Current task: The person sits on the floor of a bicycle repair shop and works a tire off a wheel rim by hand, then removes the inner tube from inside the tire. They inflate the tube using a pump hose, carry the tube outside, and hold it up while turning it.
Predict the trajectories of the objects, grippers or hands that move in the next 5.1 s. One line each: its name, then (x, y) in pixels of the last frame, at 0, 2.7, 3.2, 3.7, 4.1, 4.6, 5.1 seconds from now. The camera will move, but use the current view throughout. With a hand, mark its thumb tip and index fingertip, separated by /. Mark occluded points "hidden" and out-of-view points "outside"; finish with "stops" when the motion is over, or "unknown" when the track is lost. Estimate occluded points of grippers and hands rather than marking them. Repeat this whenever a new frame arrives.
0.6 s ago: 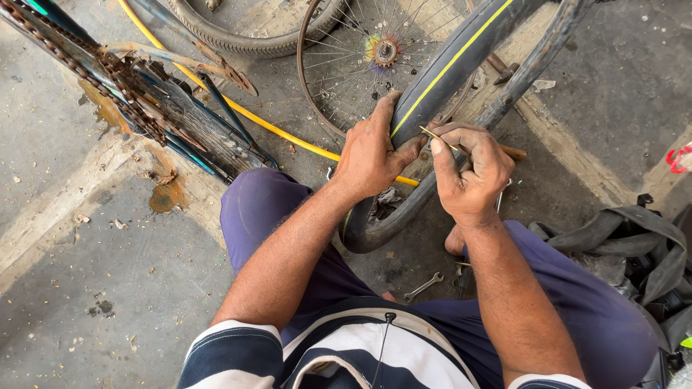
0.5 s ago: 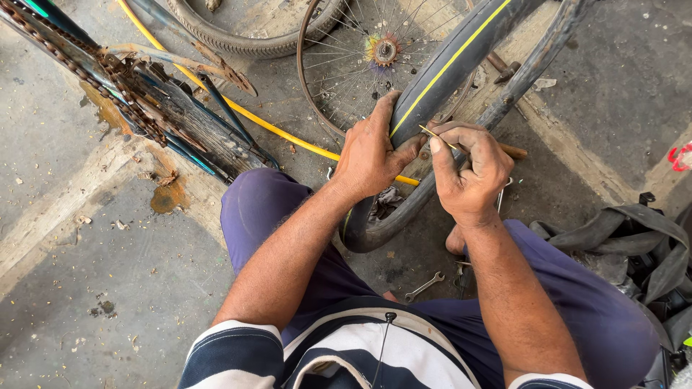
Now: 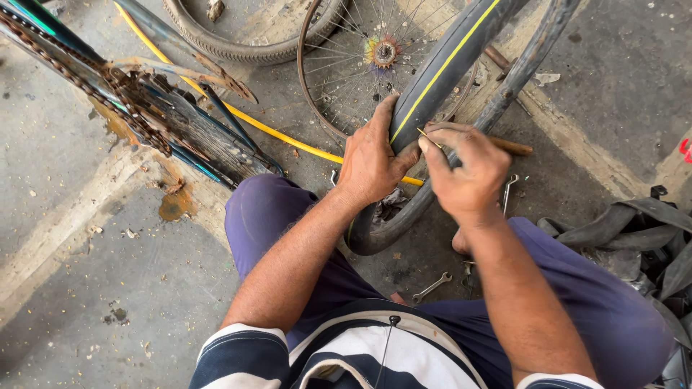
black inner tube with yellow stripe: (441, 73) outside hidden hidden hidden hidden hidden
left hand: (420, 151)/(395, 94) outside unknown
right hand: (428, 142)/(438, 137) outside unknown

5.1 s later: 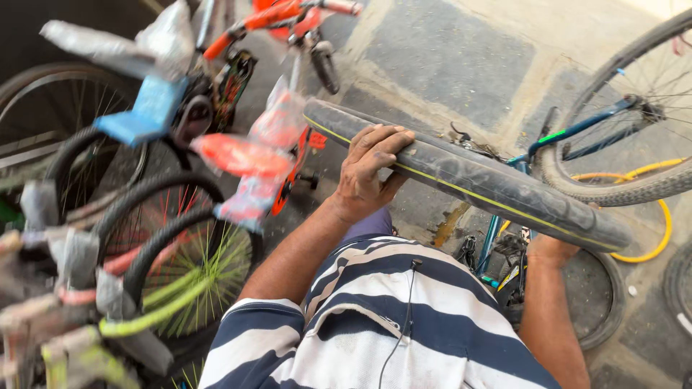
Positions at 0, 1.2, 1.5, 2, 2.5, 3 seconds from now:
black inner tube with yellow stripe: (470, 178) outside outside outside outside outside
left hand: (411, 165)/(393, 156) outside outside outside outside outside
right hand: (566, 204)/(583, 195) (615, 9)/(624, 14) outside outside outside outside

